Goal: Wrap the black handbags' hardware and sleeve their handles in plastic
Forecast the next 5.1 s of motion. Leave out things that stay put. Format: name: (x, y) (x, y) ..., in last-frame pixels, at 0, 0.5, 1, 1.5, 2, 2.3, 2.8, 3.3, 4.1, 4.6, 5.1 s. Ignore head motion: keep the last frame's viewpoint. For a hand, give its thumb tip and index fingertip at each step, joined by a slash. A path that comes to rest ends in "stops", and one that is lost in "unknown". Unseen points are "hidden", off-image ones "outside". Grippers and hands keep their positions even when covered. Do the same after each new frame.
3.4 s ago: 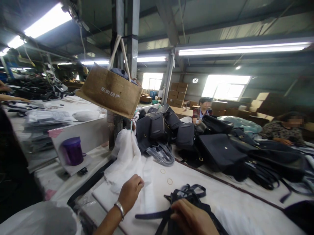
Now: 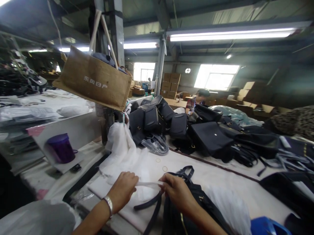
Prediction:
black handbag with gold zippers: (192, 206) (192, 206) (192, 206) (192, 206) (192, 206) (188, 199) (184, 188) (187, 183) (187, 181) (188, 183) (192, 186)
clear plastic sleeve: (149, 185) (148, 183) (156, 190) (151, 198) (143, 198) (135, 199) (130, 196) (131, 195) (133, 193) (141, 190) (150, 187)
left hand: (135, 188)/(137, 188) (134, 172)/(137, 173) (132, 173)/(136, 171) (139, 188)/(143, 173) (143, 204)/(140, 199) (135, 202)/(132, 204) (129, 199)/(126, 201) (130, 198)/(131, 198) (132, 192)/(129, 199) unknown
right hand: (163, 185)/(161, 189) (158, 189)/(163, 195) unknown

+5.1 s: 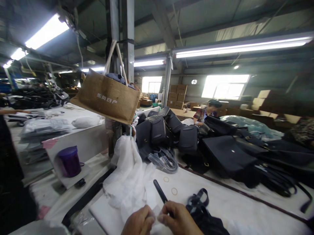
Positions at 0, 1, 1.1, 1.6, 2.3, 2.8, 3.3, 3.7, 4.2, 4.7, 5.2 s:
black handbag with gold zippers: (210, 223) (212, 225) (213, 226) (213, 228) (214, 230) (213, 228) (213, 229) (210, 233) (209, 234) (209, 234) outside
clear plastic sleeve: (156, 220) (158, 220) (158, 220) (158, 223) (156, 224) (146, 220) (146, 220) (154, 230) (152, 225) (141, 217) (140, 198)
right hand: (162, 220)/(162, 221) (165, 215)/(164, 220) (165, 216)/(162, 220) (168, 218)/(167, 223) (166, 222)/(163, 225) (175, 218)/(172, 220) (176, 221)/(173, 223) (171, 234)/(161, 220) (176, 227)/(167, 217) (177, 227)/(167, 213) (173, 209)/(169, 201)

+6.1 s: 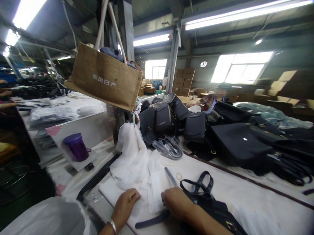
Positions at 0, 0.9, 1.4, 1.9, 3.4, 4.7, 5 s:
clear plastic sleeve: hidden (145, 199) (151, 195) (148, 206) outside (155, 227) (153, 232)
left hand: (141, 193)/(139, 202) (145, 188)/(142, 196) (150, 191)/(153, 187) (146, 199)/(147, 212) (111, 234)/outside (155, 229)/(155, 223) (156, 223)/(150, 222)
right hand: (168, 205)/(167, 204) (156, 202)/(150, 189) (152, 195)/(150, 199) (163, 201)/(154, 190) (160, 205)/(151, 196) (159, 214)/(169, 222) (154, 210)/(164, 223)

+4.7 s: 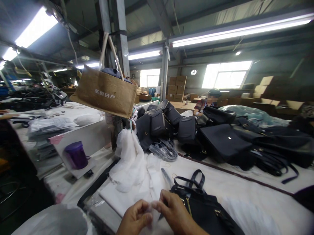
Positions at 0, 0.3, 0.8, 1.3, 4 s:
black handbag with gold zippers: (204, 212) (204, 212) (202, 207) (199, 203) (207, 209)
clear plastic sleeve: (152, 214) (150, 218) (136, 219) (131, 215) hidden
left hand: (152, 214)/(152, 213) (152, 210)/(148, 211) (136, 212)/(134, 217) (129, 217)/(127, 220) unknown
right hand: (155, 203)/(163, 209) (151, 200)/(160, 210) (158, 225)/(156, 217) (158, 202)/(154, 202) (166, 208)/(168, 206)

